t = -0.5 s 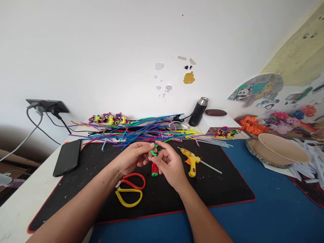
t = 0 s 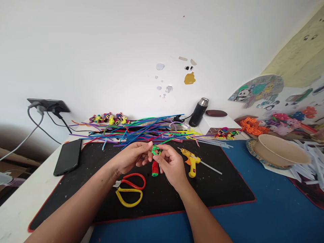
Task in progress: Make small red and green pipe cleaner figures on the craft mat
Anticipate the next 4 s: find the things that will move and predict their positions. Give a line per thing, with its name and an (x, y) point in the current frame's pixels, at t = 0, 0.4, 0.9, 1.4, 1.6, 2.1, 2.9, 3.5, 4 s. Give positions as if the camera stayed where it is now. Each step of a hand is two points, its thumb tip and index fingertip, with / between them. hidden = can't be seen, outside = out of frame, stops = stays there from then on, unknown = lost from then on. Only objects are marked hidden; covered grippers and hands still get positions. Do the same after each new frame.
small bent green pipe cleaner: (155, 150) (155, 153) (155, 152) (155, 152) (155, 150) (152, 150) (152, 152) (144, 146) (146, 147)
left hand: (156, 142)/(152, 158) (157, 149)/(151, 158) (158, 148)/(150, 155) (158, 148)/(151, 155) (157, 146)/(149, 154) (154, 144)/(147, 154) (155, 149)/(149, 153) (147, 140)/(142, 146) (149, 143)/(144, 146)
right hand: (154, 155)/(156, 149) (154, 156)/(154, 152) (154, 155)/(154, 151) (156, 153)/(154, 150) (154, 155)/(155, 146) (154, 155)/(153, 150) (154, 155)/(153, 150) (165, 156)/(163, 161) (158, 179)/(156, 183)

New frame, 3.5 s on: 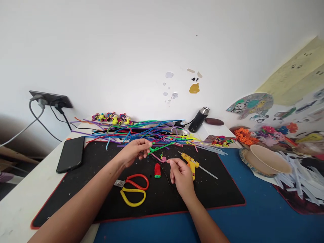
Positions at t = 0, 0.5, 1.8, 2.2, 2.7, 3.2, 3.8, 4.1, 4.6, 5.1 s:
small bent green pipe cleaner: (151, 149) (152, 150) (158, 154) (163, 156) (177, 176) (179, 176) (177, 171) (182, 180) (166, 155) (160, 149)
yellow hot glue gun: (191, 163) (191, 163) (190, 163) (192, 162) (183, 159) (184, 159) (186, 156) (191, 155) (194, 159) (188, 161)
left hand: (155, 144)/(148, 148) (156, 146)/(150, 149) (160, 150)/(156, 152) (164, 155)/(160, 157) (179, 175)/(175, 176) (178, 174)/(176, 176) (177, 167)/(175, 170) (183, 175)/(180, 179) (168, 152)/(164, 155) (162, 146)/(158, 148)
right hand: (170, 160)/(167, 164) (162, 181)/(159, 184) (190, 167)/(194, 167) (193, 163)/(197, 165) (184, 164)/(188, 165) (186, 162)/(189, 167) (187, 161)/(187, 170) (191, 160)/(183, 163) (191, 163)/(186, 162) (186, 163)/(176, 166)

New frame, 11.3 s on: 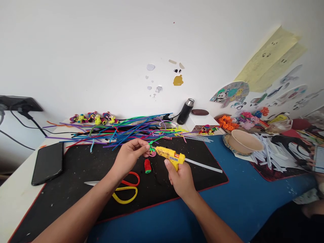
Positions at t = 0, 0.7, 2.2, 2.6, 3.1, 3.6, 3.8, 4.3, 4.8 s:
left hand: (153, 146)/(149, 148) (151, 145)/(148, 148) (152, 146)/(148, 148) (151, 145)/(148, 148) (148, 145)/(146, 148) stops
right hand: (166, 160)/(170, 176) (165, 159)/(171, 177) (166, 160)/(167, 174) stops

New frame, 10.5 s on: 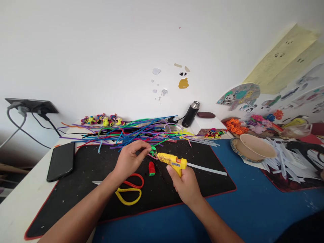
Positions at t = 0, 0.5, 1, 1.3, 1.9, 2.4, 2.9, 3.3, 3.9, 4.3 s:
yellow hot glue gun: (174, 161) (173, 161) (173, 161) (173, 161) (174, 161) (174, 162) (172, 164) (185, 158) (181, 156) (178, 157)
right hand: (168, 165)/(172, 180) (168, 166)/(174, 181) (168, 166)/(175, 181) (168, 166)/(175, 181) (169, 165)/(175, 181) (168, 167)/(174, 181) (166, 170)/(171, 183) (183, 157)/(179, 164) (180, 156)/(185, 168) (176, 162)/(177, 167)

